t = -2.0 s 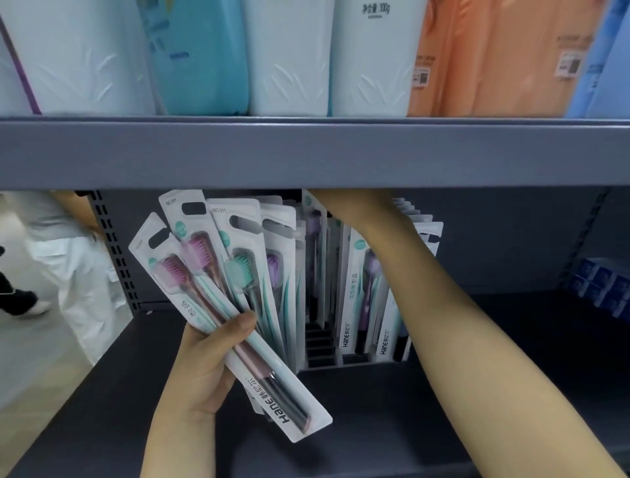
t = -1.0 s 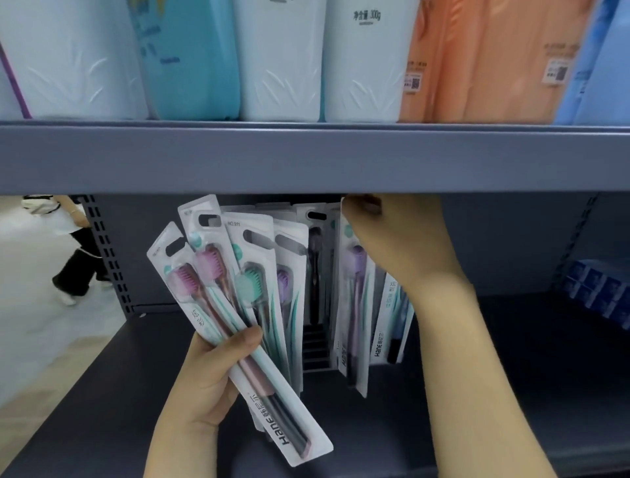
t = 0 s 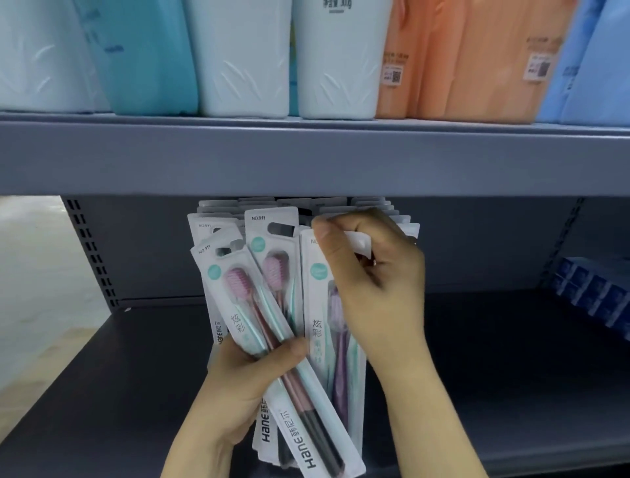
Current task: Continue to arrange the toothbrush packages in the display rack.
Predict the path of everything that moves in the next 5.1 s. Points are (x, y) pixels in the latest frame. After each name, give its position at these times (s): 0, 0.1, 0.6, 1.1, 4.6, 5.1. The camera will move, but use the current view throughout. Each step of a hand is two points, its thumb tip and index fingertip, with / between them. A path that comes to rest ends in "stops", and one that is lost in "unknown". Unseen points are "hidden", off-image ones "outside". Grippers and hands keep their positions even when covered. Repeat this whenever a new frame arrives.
bunch of toothbrush packages: (279, 340) (278, 340) (246, 348) (214, 343) hidden hidden
purple toothbrush package: (333, 345) (331, 344) (276, 301) (249, 315) hidden hidden
pink toothbrush package: (278, 355) (277, 354) (242, 361) (204, 349) (98, 316) (77, 327)
pink toothbrush package: (281, 296) (280, 296) (231, 280) (178, 276) hidden hidden
left hand: (320, 373)/(316, 321) (326, 381)/(318, 325) (305, 396)/(286, 321) (271, 339)/(249, 309) unknown
right hand: (317, 219)/(315, 238) (325, 218)/(320, 243) (239, 265)/(242, 276) (252, 270)/(277, 224) (155, 358)/(168, 289) (149, 370)/(159, 318)

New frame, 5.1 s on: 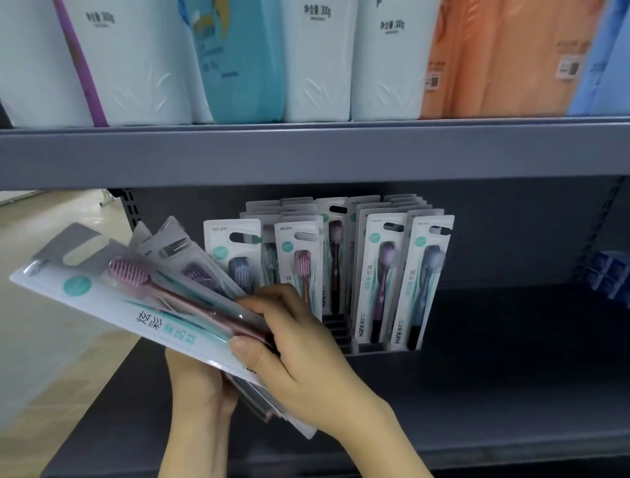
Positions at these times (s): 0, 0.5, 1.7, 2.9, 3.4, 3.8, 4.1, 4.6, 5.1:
bunch of toothbrush packages: hidden (199, 326) (206, 317) (204, 310) (215, 311) (224, 308) (230, 308) stops
purple toothbrush package: hidden (211, 324) (223, 309) (220, 303) (232, 304) (241, 300) (246, 302) stops
pink toothbrush package: (172, 303) (234, 274) (384, 293) (346, 246) (341, 248) (338, 248) (337, 256) (339, 251) (336, 251)
pink toothbrush package: hidden (169, 326) (179, 327) (173, 316) (182, 315) (194, 315) (201, 316) stops
right hand: (232, 338)/(230, 299) (266, 325)/(273, 299) (380, 238)/(376, 251) (341, 197)/(352, 192) (327, 209)/(333, 205) (336, 229)/(343, 201) (330, 235)/(344, 207) (333, 230)/(349, 202) (330, 215)/(349, 204)

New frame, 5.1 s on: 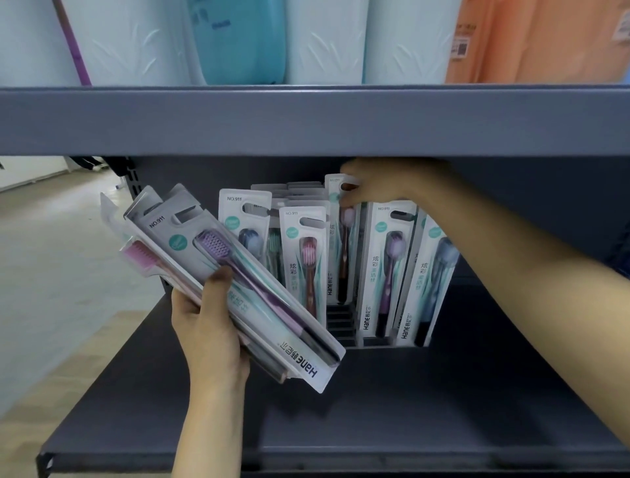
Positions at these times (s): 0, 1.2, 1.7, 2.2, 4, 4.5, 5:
bunch of toothbrush packages: (227, 293) (223, 285) (225, 290) (223, 288) (220, 283) stops
purple toothbrush package: (245, 287) (241, 281) (242, 285) (240, 283) (239, 278) stops
pink toothbrush package: (305, 269) (305, 269) (305, 269) (306, 268) hidden (342, 245) (345, 254)
pink toothbrush package: (197, 298) (194, 291) (195, 294) (193, 292) (192, 286) stops
left hand: (226, 268)/(214, 251) (225, 261)/(211, 249) (222, 266)/(215, 253) (222, 263)/(215, 248) stops
right hand: (339, 201)/(359, 189) (341, 206)/(353, 196) (345, 205)/(355, 194) (296, 216)/(297, 196) unknown

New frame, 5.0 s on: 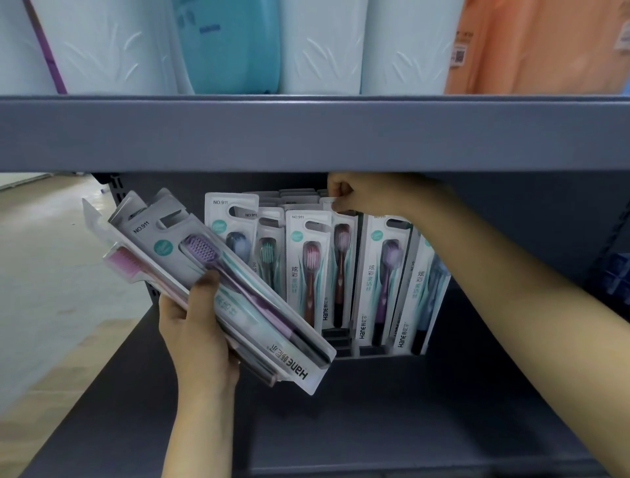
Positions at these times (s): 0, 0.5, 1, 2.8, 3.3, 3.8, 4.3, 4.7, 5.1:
bunch of toothbrush packages: (213, 297) (215, 296) (217, 298) (210, 295) (213, 296) (216, 296) (209, 293) (205, 293) (200, 293)
purple toothbrush package: (231, 292) (234, 291) (234, 293) (228, 289) (231, 291) (234, 292) (227, 289) (224, 289) (219, 289)
pink toothbrush package: (309, 274) (309, 274) (308, 273) (333, 247) (337, 258) stops
pink toothbrush package: (183, 303) (185, 301) (187, 304) (180, 300) (183, 301) (187, 300) (178, 299) (175, 299) (170, 299)
right hand: (331, 206)/(338, 203) (333, 173)/(332, 179) (299, 216)/(304, 213) (328, 171)/(348, 193) (323, 214)/(346, 197) (324, 216)/(341, 200) (322, 211)/(349, 197) (322, 213)/(346, 199) (322, 217)/(334, 203)

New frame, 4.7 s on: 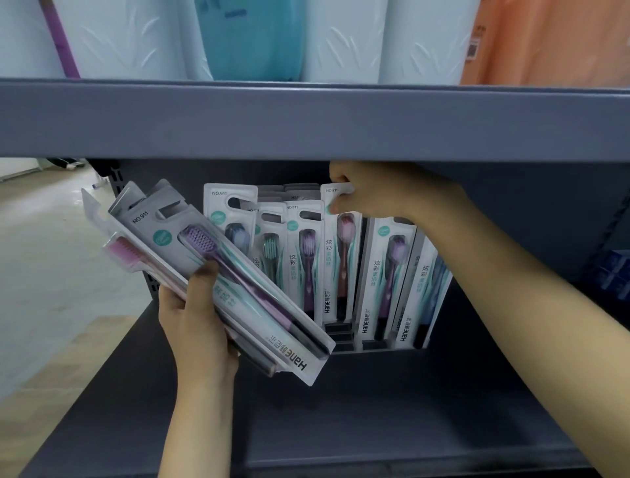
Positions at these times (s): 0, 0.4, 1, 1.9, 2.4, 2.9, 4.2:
bunch of toothbrush packages: (213, 286) (208, 285) (207, 287) (203, 289) (210, 294) (256, 309) (293, 281)
purple toothbrush package: (231, 282) (226, 281) (226, 283) (222, 285) (229, 290) (269, 308) (320, 252)
pink toothbrush package: (342, 253) (344, 254) (342, 256) (344, 263) (346, 268) (320, 257) (320, 257)
pink toothbrush package: (183, 292) (178, 291) (177, 293) (172, 296) (179, 300) (209, 293) (290, 286)
left hand: (213, 261)/(203, 249) (213, 260)/(201, 251) (206, 264)/(198, 251) (202, 267)/(194, 252) (211, 270)/(203, 254) (255, 283)/(248, 250) (289, 262)/(297, 233)
right hand: (328, 207)/(353, 192) (328, 211)/(340, 197) (329, 209)/(347, 198) (332, 214)/(347, 202) (337, 222)/(353, 208) (303, 177)/(319, 199) (300, 243)/(315, 194)

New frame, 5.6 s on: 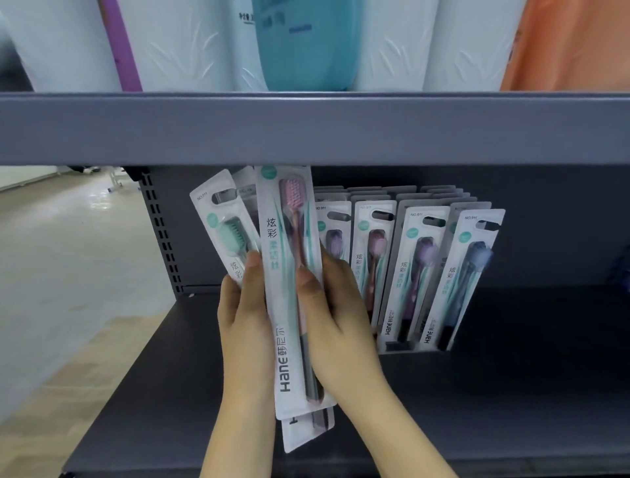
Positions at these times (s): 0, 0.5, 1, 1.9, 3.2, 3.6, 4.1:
bunch of toothbrush packages: (264, 296) (268, 295) (272, 294) (240, 288) (245, 294) (248, 292) (251, 289)
purple toothbrush package: (251, 212) (268, 253) (285, 292) (252, 286) (256, 292) (260, 289) (263, 288)
pink toothbrush package: (295, 291) (310, 279) (338, 271) (383, 264) (381, 291) (380, 282) (374, 277)
right hand: (298, 268)/(281, 248) (318, 265)/(312, 266) (335, 252)/(335, 257) (377, 274)/(378, 271) (366, 296)/(375, 298) (373, 295)/(386, 298) (372, 285)/(388, 289)

